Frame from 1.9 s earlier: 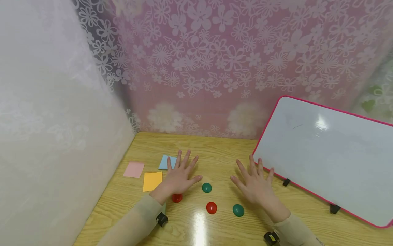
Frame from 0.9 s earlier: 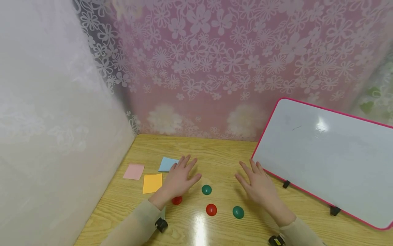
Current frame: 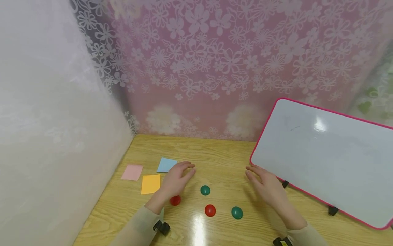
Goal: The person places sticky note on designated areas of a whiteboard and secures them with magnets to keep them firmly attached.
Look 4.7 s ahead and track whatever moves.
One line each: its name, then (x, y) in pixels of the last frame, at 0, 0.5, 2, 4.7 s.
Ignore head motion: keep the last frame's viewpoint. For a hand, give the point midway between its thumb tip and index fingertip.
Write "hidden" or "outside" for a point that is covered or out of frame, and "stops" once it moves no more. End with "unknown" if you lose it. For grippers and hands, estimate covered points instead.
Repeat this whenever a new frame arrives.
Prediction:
left hand: (200, 167) (198, 168) (194, 167) (191, 171)
right hand: (250, 169) (265, 165) (338, 167) unknown

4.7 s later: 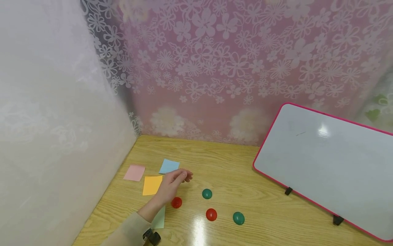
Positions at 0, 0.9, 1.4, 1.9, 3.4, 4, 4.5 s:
pink-framed whiteboard: (338, 165) hidden hidden hidden (259, 149) (249, 147) (242, 145)
left hand: (194, 174) (196, 174) (198, 173) (200, 171) (204, 149) (197, 149) (191, 150)

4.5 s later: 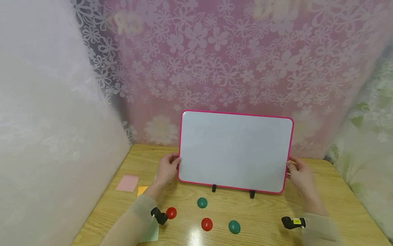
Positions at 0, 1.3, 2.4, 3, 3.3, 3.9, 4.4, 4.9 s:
left hand: (186, 157) (183, 158) (178, 165) (170, 182) (171, 188) (169, 203) (163, 214) (158, 220)
right hand: (290, 159) (288, 158) (289, 164) (286, 175) (276, 182) (259, 197) (247, 212) (240, 223)

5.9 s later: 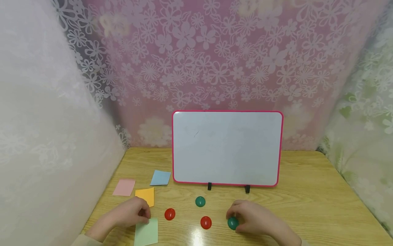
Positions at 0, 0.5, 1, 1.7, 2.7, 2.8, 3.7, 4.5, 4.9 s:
light green sticky note: (146, 232) (146, 232) (147, 233) (144, 231) (148, 227) (148, 227) (157, 218) (176, 199) (184, 191)
round green magnet: (233, 223) (233, 223) (233, 223) (233, 223) (233, 223) (233, 223) (230, 217) (229, 205) (229, 194)
left hand: (153, 221) (153, 222) (153, 222) (153, 218) (157, 214) (158, 213) (161, 205) (176, 189) (184, 179)
right hand: (235, 225) (236, 226) (236, 225) (237, 226) (236, 226) (236, 226) (232, 218) (231, 207) (231, 197)

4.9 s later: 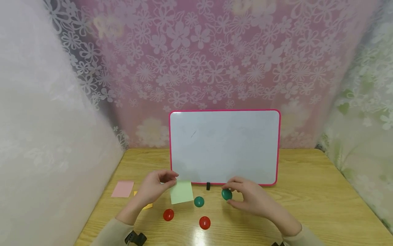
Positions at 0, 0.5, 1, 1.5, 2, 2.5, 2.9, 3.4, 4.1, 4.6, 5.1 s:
light green sticky note: (181, 191) (184, 190) (185, 188) (187, 186) (187, 182) (189, 170) (190, 163) (191, 155) (190, 141) (187, 137) (186, 133)
round green magnet: (227, 194) (224, 190) (222, 188) (220, 187) (218, 184) (212, 169) (209, 159) (205, 151) (198, 136) (195, 130) (192, 126)
left hand: (182, 180) (185, 178) (185, 177) (185, 175) (187, 172) (188, 160) (189, 153) (190, 145) (190, 132) (190, 126) (188, 122)
right hand: (229, 196) (227, 193) (225, 190) (223, 190) (220, 186) (214, 171) (210, 161) (207, 153) (201, 137) (198, 130) (195, 127)

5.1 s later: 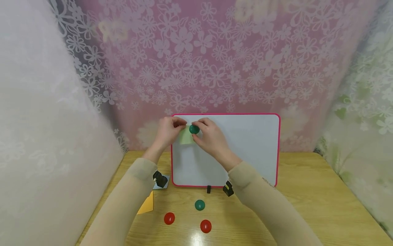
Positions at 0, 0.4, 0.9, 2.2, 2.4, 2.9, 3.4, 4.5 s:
left hand: (190, 124) (190, 123) (191, 122) (189, 123) (189, 123) (189, 123) (188, 123) (185, 130)

